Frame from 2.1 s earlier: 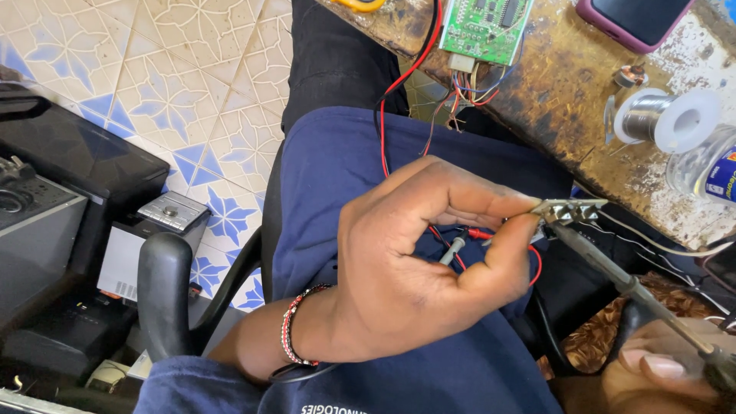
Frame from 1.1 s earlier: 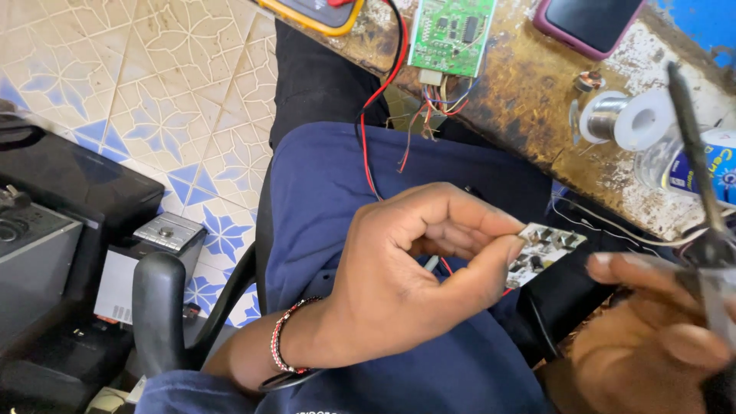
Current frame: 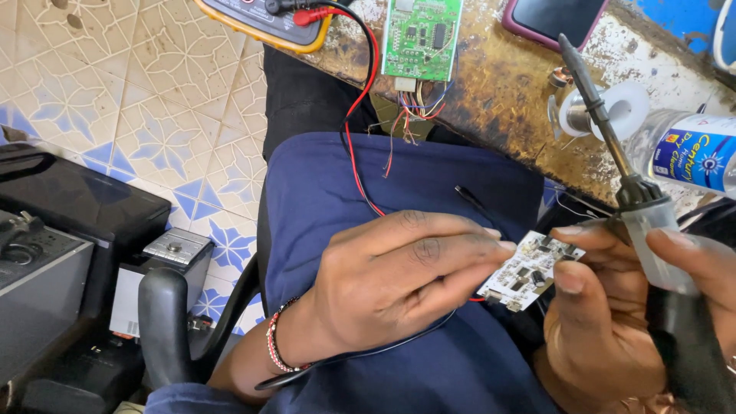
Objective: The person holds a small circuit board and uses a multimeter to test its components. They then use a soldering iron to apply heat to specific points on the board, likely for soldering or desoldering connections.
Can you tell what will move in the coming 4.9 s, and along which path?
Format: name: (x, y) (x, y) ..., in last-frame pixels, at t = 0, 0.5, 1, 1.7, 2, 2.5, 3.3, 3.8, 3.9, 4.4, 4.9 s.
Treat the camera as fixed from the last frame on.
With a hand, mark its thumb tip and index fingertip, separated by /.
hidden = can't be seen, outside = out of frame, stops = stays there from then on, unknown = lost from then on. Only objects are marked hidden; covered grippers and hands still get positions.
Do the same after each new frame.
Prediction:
small white circuit board: (530, 270) (529, 260) (530, 255) (529, 258) (525, 258) (525, 259) (527, 267) (532, 270) (531, 267) (525, 264) (521, 270)
soldering iron: (643, 207) (639, 202) (637, 198) (636, 198) (632, 199) (631, 201) (649, 207) (660, 215) (660, 210) (651, 214) (646, 217)
left hand: (491, 261)/(504, 246) (502, 260)/(500, 232) (500, 254)/(497, 239) (510, 269)/(503, 243) (513, 264)/(498, 246) (499, 252)/(491, 244) (496, 261)/(490, 243) (489, 289)/(497, 235) (488, 285)/(495, 243) (483, 269)/(487, 245) (484, 271)/(487, 250)
right hand: (573, 258)/(663, 243) (566, 250)/(653, 245) (564, 244)/(652, 242) (567, 245)/(647, 239) (565, 249)/(641, 237) (568, 246)/(632, 231) (571, 263)/(611, 247) (577, 267)/(635, 253) (575, 265)/(610, 251) (567, 262)/(594, 254) (567, 265)/(614, 253)

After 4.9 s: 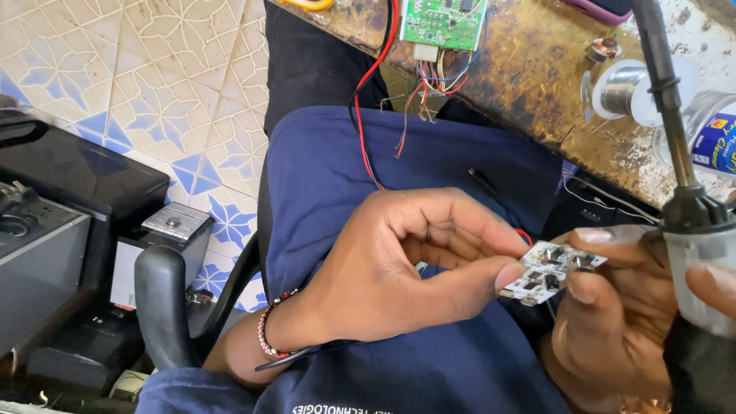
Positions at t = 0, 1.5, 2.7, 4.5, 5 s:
small white circuit board: (551, 270) (544, 268) (543, 267) (505, 257) (472, 235)
soldering iron: (696, 217) (681, 223) (682, 222) hidden (657, 311)
left hand: (516, 275)/(519, 251) (507, 264)/(491, 258) (507, 263)/(494, 255) (469, 268)/(452, 255) (434, 254)/(414, 249)
right hand: (599, 265)/(652, 255) (584, 261)/(602, 250) (584, 260)/(613, 251) (715, 323)/(716, 347) (638, 309)/(636, 313)

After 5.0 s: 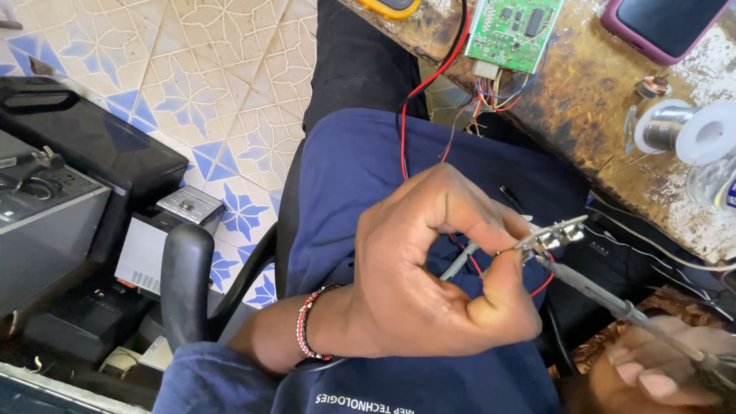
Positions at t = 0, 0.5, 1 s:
right hand: (660, 339)/(656, 343) (666, 331)/(666, 334) (674, 367)/(645, 372)

